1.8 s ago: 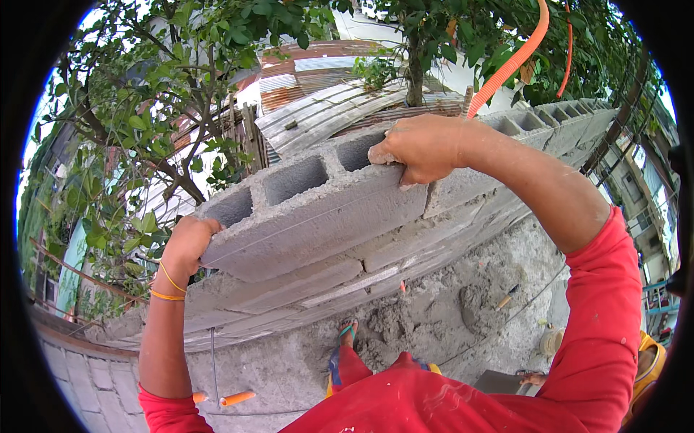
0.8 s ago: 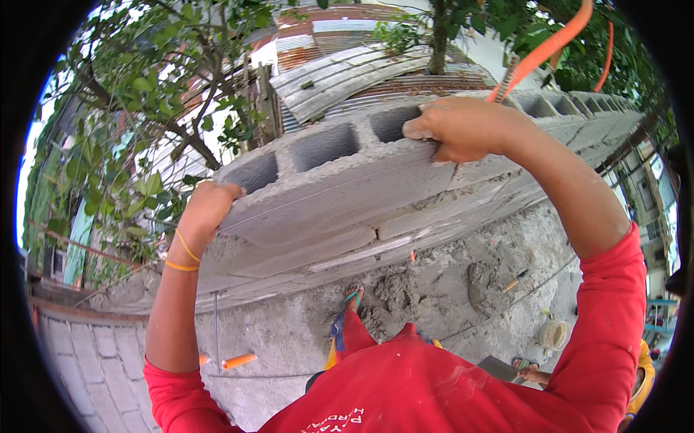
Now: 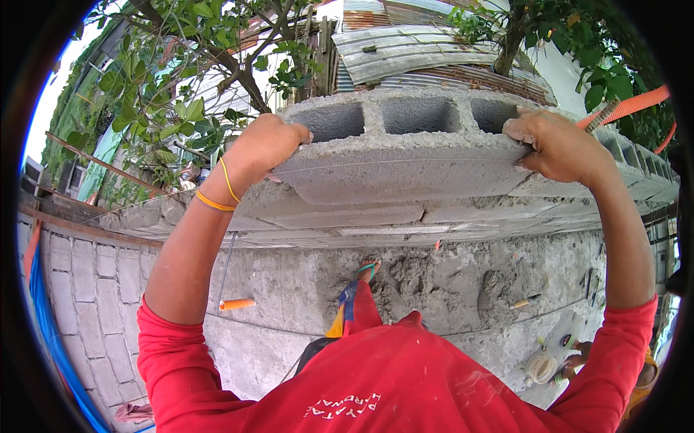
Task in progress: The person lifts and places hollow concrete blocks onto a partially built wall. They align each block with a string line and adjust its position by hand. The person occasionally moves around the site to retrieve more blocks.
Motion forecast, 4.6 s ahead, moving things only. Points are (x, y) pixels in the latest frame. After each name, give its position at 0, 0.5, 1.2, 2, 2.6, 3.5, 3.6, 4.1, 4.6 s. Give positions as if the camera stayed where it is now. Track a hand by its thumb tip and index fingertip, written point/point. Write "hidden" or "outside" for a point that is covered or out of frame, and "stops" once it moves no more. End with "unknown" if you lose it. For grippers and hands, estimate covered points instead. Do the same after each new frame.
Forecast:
grey hollow concrete block: (410, 152) (404, 149) (412, 151) (425, 164) (426, 180) (425, 171) (426, 168) (432, 192) (416, 158)
left hand: (310, 140)/(299, 148) (265, 172)/(254, 175) (318, 201)/(288, 132) (309, 194)/(325, 185) (317, 187)/(330, 181) (313, 199)/(327, 189) (314, 197)/(328, 187) (321, 192)/(341, 176) (310, 183)/(321, 176)
right hand: (527, 166)/(519, 140) (529, 169)/(512, 143) (538, 118)/(549, 120) (534, 131)/(553, 146) (540, 131)/(554, 145) (540, 132)/(555, 146) (537, 131)/(554, 145) (541, 127)/(562, 147) (573, 144)/(580, 146)

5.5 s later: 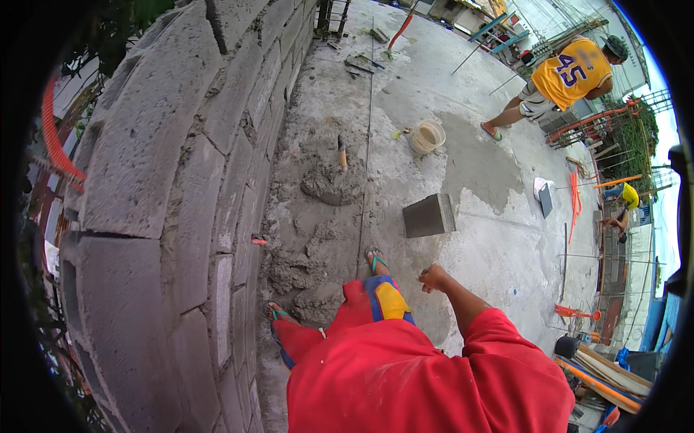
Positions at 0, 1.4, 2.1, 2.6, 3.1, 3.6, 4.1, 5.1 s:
grey hollow concrete block: (429, 216) (430, 240) (425, 279) (403, 305) (378, 361) (363, 407) outside hidden
left hand: (241, 374)/(239, 369) outside outside outside (321, 401)/(313, 392) (329, 389)/(325, 382) outside unknown
right hand: (418, 277)/(421, 281) (439, 246)/(438, 241) (462, 269)/(452, 250) (434, 298)/(423, 281) (420, 357)/(414, 348) (414, 409)/(407, 404) outside unknown

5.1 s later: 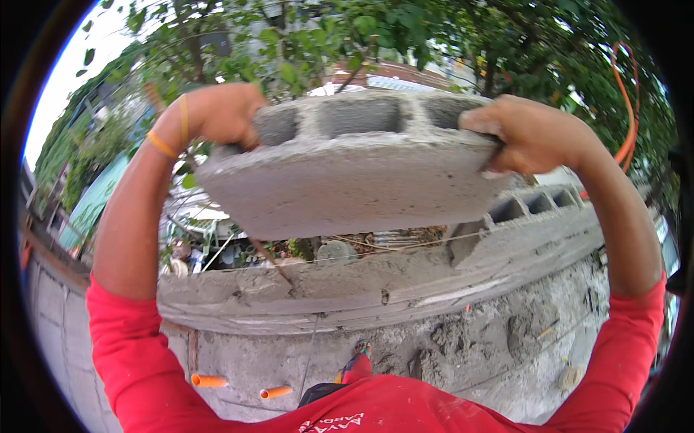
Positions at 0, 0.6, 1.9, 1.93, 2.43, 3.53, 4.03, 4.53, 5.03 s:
grey hollow concrete block: (352, 162) (368, 206) (366, 249) (365, 249) (369, 248) (367, 255) (377, 254) stops
left hand: (251, 150)/(256, 133) (274, 198)/(275, 179) (293, 244)/(292, 227) (292, 244)/(291, 227) (297, 240)/(291, 220) (284, 270)/(293, 258) (288, 278)/(300, 268) stops
right hand: (491, 172)/(477, 139) (457, 208)/(446, 190) (451, 248)/(440, 236) (451, 248)/(440, 236) (440, 229)/(436, 210) (455, 218)/(448, 203) (454, 223)/(456, 203) (454, 222)/(456, 204) (455, 210)/(458, 197)

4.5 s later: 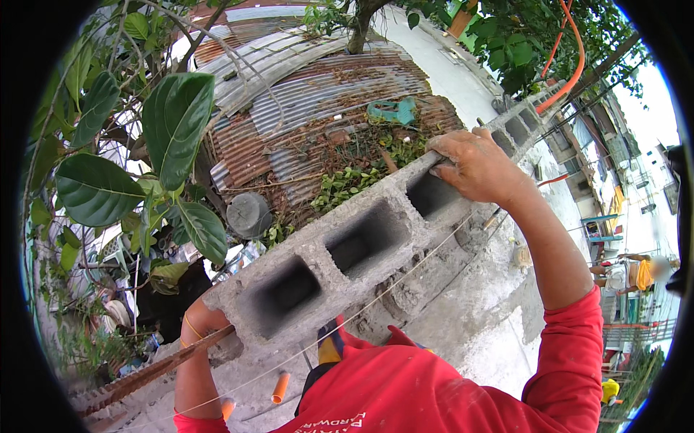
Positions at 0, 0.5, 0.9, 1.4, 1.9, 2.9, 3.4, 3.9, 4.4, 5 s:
grey hollow concrete block: (352, 247) (355, 246) (348, 250) (345, 241) (349, 243) (345, 244) (336, 257) (339, 256) (322, 262) (316, 247)
left hand: (242, 317)/(243, 289) (243, 315)/(248, 292) (240, 316)/(245, 299) (245, 311)/(249, 291) (236, 310)/(238, 292) (237, 311)/(243, 295) (244, 317)/(255, 295) (244, 308)/(250, 287) (216, 368)/(205, 353) outside
right hand: (441, 170)/(433, 144) (446, 159)/(442, 138) (448, 179)/(471, 169) (443, 178)/(467, 165) (446, 183)/(467, 172) (487, 116)/(498, 158) (428, 208)/(434, 200) (412, 279)/(395, 254) (412, 256)/(394, 240) (402, 225)/(386, 204)

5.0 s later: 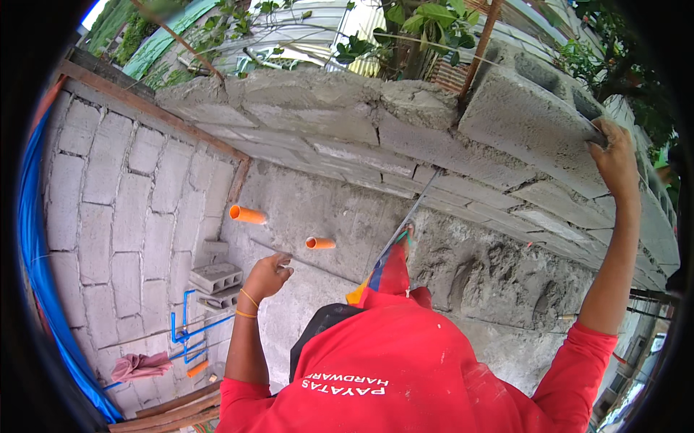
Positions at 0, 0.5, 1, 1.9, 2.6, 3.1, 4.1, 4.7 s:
grey hollow concrete block: (542, 114) (548, 124) (562, 115) (553, 143) (560, 109) (570, 109) (565, 97) (564, 107)
left hand: (290, 270)/(289, 256) (353, 152)/(362, 132) (481, 68)/(490, 73) (476, 66)/(478, 73) (493, 66)/(499, 74) (493, 75)/(502, 79) (487, 76)/(500, 72) (479, 117)/(498, 61)
right hand: (596, 146)/(597, 124) (596, 156)/(597, 137) (614, 184)/(619, 167) (565, 206)/(560, 205) (486, 168)/(488, 168) (489, 190)/(491, 181) (635, 215)/(647, 216) (592, 198)/(602, 201)

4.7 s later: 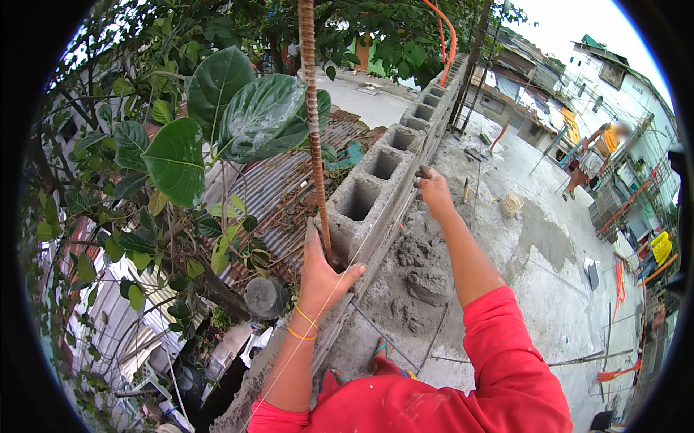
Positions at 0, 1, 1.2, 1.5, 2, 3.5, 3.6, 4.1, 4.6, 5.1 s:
grey hollow concrete block: (377, 189) (376, 187) (373, 188) (372, 202) (375, 200) (372, 192) (369, 192) (367, 194) (347, 202) (345, 206)
left hand: (363, 266)/(312, 221) (364, 264)/(312, 223) (367, 260)/(311, 220) (370, 258)/(317, 218) (371, 257)/(319, 219) (354, 260)/(304, 225) (355, 259)/(305, 226) (341, 269)/(287, 238) (328, 285)/(267, 254) (327, 289)/(272, 255)
right hand: (419, 180)/(419, 168) (400, 232)/(404, 224) (409, 192)/(406, 189) (407, 178)/(400, 182) (401, 181)/(401, 177) (377, 180)/(401, 185) (381, 182)/(398, 184) (391, 221)/(391, 210) (392, 231)/(390, 216) (384, 251)/(380, 233)

